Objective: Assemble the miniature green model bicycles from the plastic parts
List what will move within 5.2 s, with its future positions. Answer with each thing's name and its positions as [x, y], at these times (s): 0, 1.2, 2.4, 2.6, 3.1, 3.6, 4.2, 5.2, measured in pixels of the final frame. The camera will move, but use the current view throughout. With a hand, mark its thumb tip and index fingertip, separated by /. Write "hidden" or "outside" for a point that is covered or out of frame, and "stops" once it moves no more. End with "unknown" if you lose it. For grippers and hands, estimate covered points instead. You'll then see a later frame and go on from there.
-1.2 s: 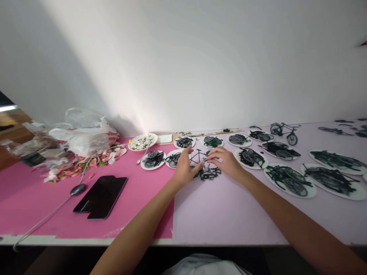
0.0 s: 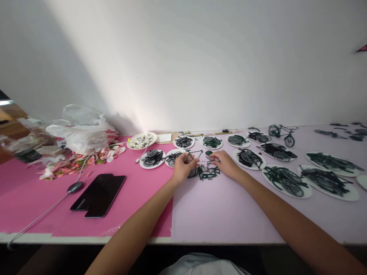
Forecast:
left hand: [201, 159]/[192, 160] [200, 158]/[194, 161] [200, 159]/[195, 161] [199, 159]/[195, 162] [198, 159]/[195, 162] [203, 163]/[198, 166] [203, 163]/[197, 160] [203, 162]/[207, 159]
right hand: [212, 162]/[208, 159] [210, 154]/[212, 154] [209, 155]/[212, 154] [210, 155]/[212, 154] [207, 157]/[207, 155] [209, 152]/[206, 157] [207, 155]/[207, 157] [205, 160]/[204, 160]

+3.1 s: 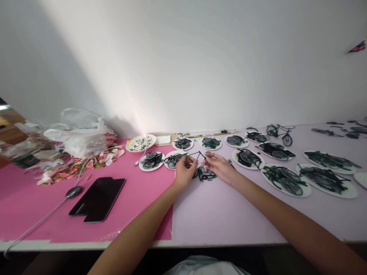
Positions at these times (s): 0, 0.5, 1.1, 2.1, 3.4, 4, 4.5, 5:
miniature green bicycle frame: [195, 157] [199, 160] [200, 160] [197, 160] [193, 160] [195, 161] [197, 164] [198, 167]
left hand: [198, 160]/[194, 163] [202, 164]/[198, 167] [202, 164]/[197, 161] [203, 163]/[207, 160] [199, 159]/[200, 160] [199, 162]/[198, 160] [197, 167]/[197, 159] [200, 170]/[199, 160]
right hand: [206, 158]/[206, 156] [209, 153]/[206, 158] [206, 157]/[207, 158] [204, 161]/[203, 161] [208, 177]/[209, 176] [204, 163]/[204, 161] [204, 165]/[204, 164] [202, 169]/[202, 168]

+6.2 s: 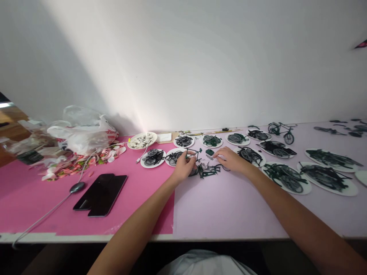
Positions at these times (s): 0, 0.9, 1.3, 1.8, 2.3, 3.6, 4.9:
miniature green bicycle frame: [194, 155] [194, 153] [194, 153] [195, 152] [196, 152] [202, 153] [203, 161]
left hand: [197, 156]/[194, 156] [197, 159]/[195, 161] [195, 158]/[195, 161] [198, 157]/[194, 163] [199, 160]/[197, 164] [205, 157]/[201, 168] [200, 165]/[202, 168]
right hand: [216, 158]/[212, 159] [210, 161]/[205, 160] [212, 155]/[208, 151] [212, 155]/[209, 156] [212, 155]/[208, 156] [210, 156]/[206, 155] [217, 154]/[213, 156]

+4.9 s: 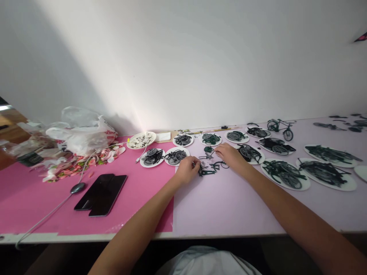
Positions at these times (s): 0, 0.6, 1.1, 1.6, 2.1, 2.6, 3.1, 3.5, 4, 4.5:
left hand: [198, 164]/[201, 166] [205, 163]/[203, 159] [206, 161]/[204, 162] [201, 158]/[200, 162] [202, 159]/[201, 162] [203, 160]/[202, 164] [201, 159]/[200, 164] [200, 161]/[201, 165] stops
right hand: [216, 152]/[212, 154] [206, 154]/[206, 153] [205, 155]/[205, 154] unknown

